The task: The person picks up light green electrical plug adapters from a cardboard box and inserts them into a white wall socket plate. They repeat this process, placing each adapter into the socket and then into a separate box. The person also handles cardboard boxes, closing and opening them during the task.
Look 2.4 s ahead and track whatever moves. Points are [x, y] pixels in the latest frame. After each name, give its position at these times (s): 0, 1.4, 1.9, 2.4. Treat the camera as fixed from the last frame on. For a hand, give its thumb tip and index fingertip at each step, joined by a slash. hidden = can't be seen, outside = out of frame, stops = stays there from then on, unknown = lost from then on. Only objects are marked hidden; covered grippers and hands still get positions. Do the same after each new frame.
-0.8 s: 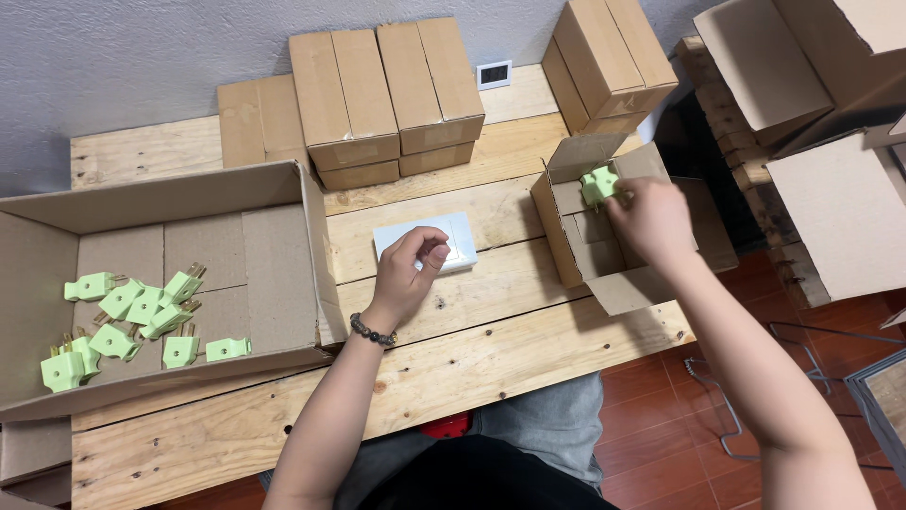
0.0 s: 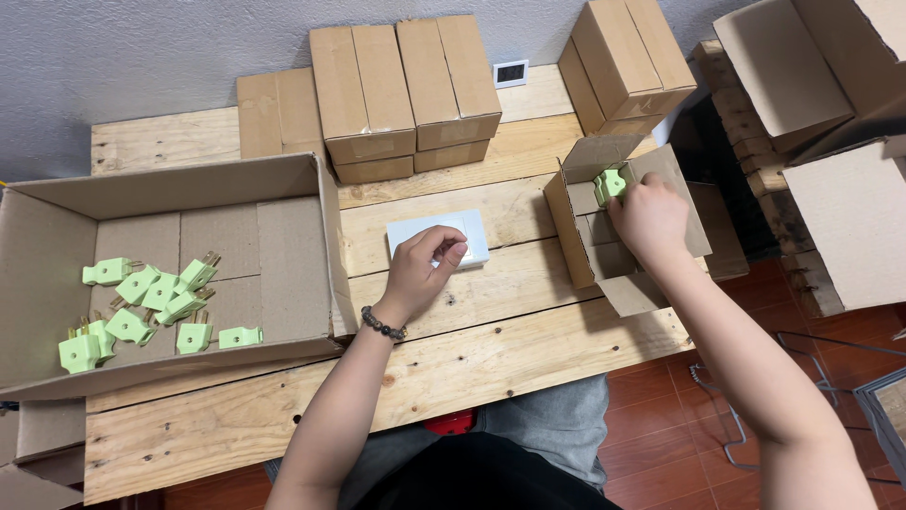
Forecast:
light green plug adapter: [195, 275] [270, 205] [463, 268] [461, 271]
left hand: [464, 242]/[461, 246] [300, 208]/[272, 148] [468, 292]/[461, 251] [446, 284]/[450, 251]
right hand: [613, 204]/[633, 196] [438, 338]/[420, 325] [484, 270]/[480, 243] [471, 283]/[475, 250]

